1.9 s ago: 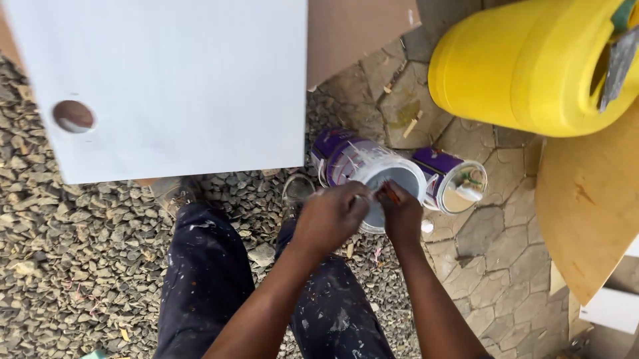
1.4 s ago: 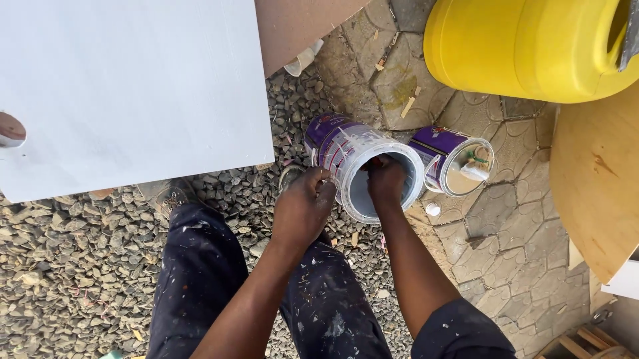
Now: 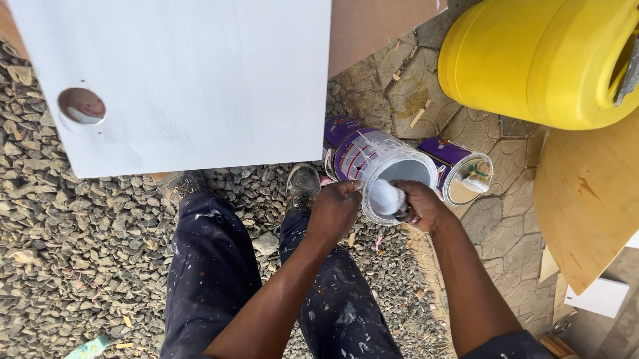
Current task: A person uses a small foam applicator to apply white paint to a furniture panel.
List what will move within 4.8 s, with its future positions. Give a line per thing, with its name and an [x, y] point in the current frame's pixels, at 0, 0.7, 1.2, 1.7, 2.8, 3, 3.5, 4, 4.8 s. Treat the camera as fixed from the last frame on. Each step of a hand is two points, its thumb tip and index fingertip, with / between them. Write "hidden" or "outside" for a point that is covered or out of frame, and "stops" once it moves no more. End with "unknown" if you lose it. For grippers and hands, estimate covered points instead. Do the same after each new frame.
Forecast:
orange cloth-wrapped foam applicator: [387, 198] outside [236, 95] outside [237, 167] [250, 119] outside [237, 78] [213, 198]
left hand: [360, 196]/[367, 188] [82, 133]/[109, 103] outside outside outside outside outside outside outside
right hand: [394, 189]/[386, 188] outside [253, 93]/[247, 89] outside [259, 149]/[255, 152] [255, 120]/[263, 128] outside [244, 67]/[257, 78] [213, 197]/[214, 195]

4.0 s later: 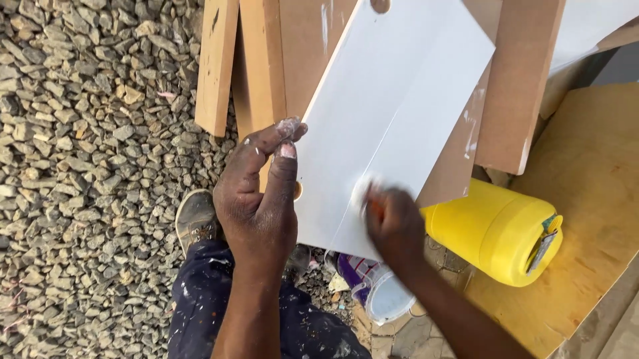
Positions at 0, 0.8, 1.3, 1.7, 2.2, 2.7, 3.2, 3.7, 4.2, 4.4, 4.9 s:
orange cloth-wrapped foam applicator: [366, 197] [329, 270] outside [299, 280] [354, 276] [383, 273] [385, 291] [382, 300] [382, 299] [400, 307] [389, 151]
left hand: [284, 147]/[294, 127] [272, 158]/[279, 135] [264, 136]/[272, 115] [267, 185]/[270, 160] [427, 320]/[417, 325] [395, 286]/[385, 278] [389, 288]/[381, 284] [402, 294]/[390, 286] [395, 290]/[388, 285] [387, 295]/[386, 294] [281, 194]/[298, 189]
right hand: [375, 194]/[380, 203] [330, 270]/[329, 269] [458, 1]/[467, 18] [311, 279]/[312, 276] [406, 307]/[399, 301] [380, 273]/[379, 269] [393, 291]/[388, 284] [389, 300]/[384, 293] [389, 290]/[384, 287] [403, 293]/[395, 290] [396, 161]/[394, 143]

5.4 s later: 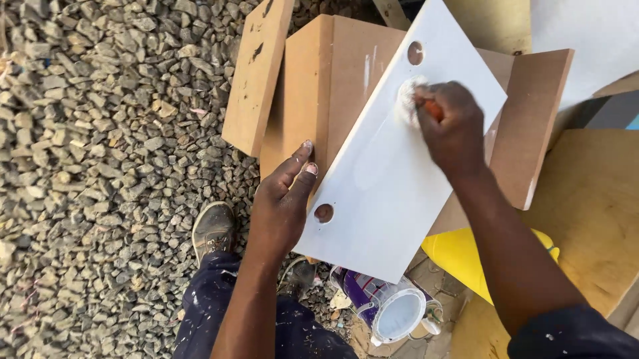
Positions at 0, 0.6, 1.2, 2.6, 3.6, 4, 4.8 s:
orange cloth-wrapped foam applicator: [414, 104] [490, 8] [352, 220] [386, 134] [357, 179] outside [488, 52]
left hand: [310, 167]/[307, 144] [323, 152]/[310, 134] [311, 149]/[309, 138] [284, 121]/[316, 141] [322, 136]/[318, 123] [328, 125]/[327, 110] [321, 115]/[322, 102]
right hand: [414, 112]/[414, 113] [487, 17]/[491, 1] [353, 228]/[353, 222] [380, 133]/[388, 138] [362, 186]/[355, 182] [455, 1]/outside [504, 56]/[513, 55]

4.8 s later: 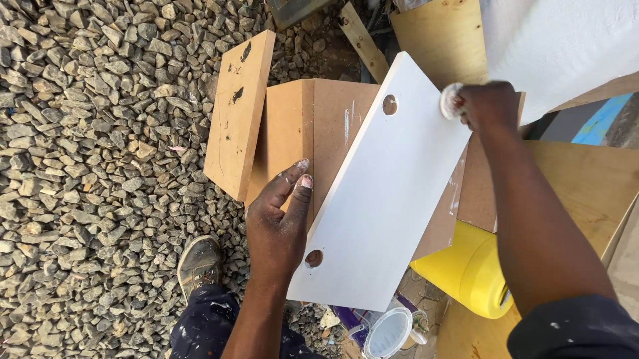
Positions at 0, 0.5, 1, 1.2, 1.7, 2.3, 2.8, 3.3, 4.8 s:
orange cloth-wrapped foam applicator: [453, 102] [445, 94] [411, 350] outside outside [385, 318] [384, 318] [388, 341] outside
left hand: [307, 183]/[306, 165] [309, 196]/[309, 188] outside outside outside outside outside/[394, 356] outside/[379, 342] [363, 345]/[355, 338]
right hand: [467, 105]/[476, 106] [462, 86]/[456, 102] [429, 344]/[403, 333] outside/[416, 350] outside [380, 319]/[375, 313] [380, 321]/[376, 314] [387, 341]/[383, 331] [396, 358]/outside

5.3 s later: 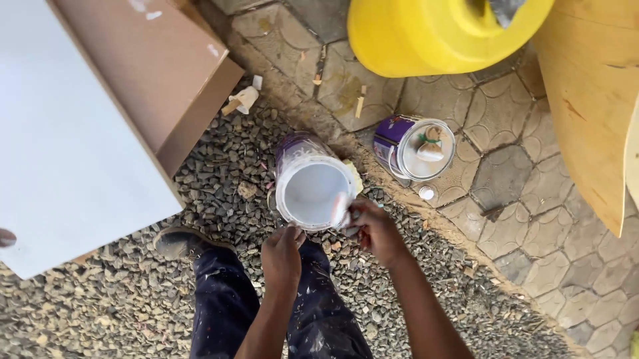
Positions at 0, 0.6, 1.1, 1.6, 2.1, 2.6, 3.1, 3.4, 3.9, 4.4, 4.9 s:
orange cloth-wrapped foam applicator: [341, 210] [388, 190] [371, 205] [375, 191] [375, 191] [375, 191] hidden hidden hidden hidden hidden
tan foam applicator with green tie: [430, 145] [430, 145] [430, 145] [430, 145] [432, 168] [351, 217] [315, 198] [320, 179] [324, 171] [318, 197] [316, 204]
left hand: [295, 226]/[297, 221] [400, 227]/[395, 218] [382, 230]/[368, 220] [411, 224]/[401, 210] [425, 220]/[419, 200] [337, 219]/[334, 203] [277, 237]/[283, 228] [278, 234]/[275, 223] [273, 224]/[273, 215] [278, 222]/[276, 215] [280, 221]/[279, 214]
right hand: [353, 224]/[345, 208] [386, 204]/[384, 195] [369, 213]/[373, 205] [416, 198]/[424, 196] [449, 171]/[445, 162] [359, 235]/[362, 215] [309, 200]/[319, 195] [308, 180]/[313, 172] [312, 174]/[316, 176] [311, 193]/[311, 190] [303, 199]/[300, 196]

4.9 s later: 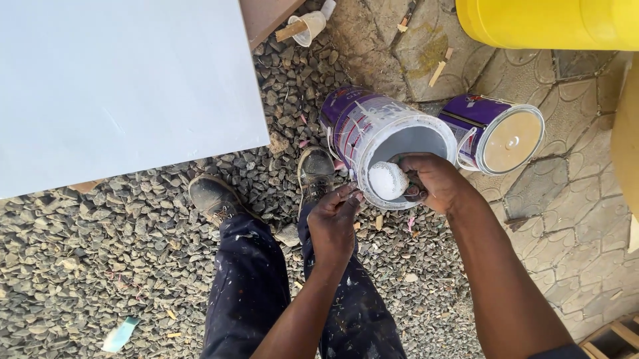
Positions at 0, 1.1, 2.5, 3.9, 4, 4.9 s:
tan foam applicator with green tie: [389, 181] [384, 186] [382, 172] [398, 184] [391, 183] outside
left hand: [356, 193]/[350, 183] [358, 193]/[357, 189] [360, 194]/[357, 188] [339, 198]/[346, 185] [331, 202]/[339, 189] outside
right hand: [396, 171]/[384, 166] [394, 188]/[386, 175] [394, 176]/[384, 167] [382, 163]/[388, 169] [381, 170]/[373, 174] outside

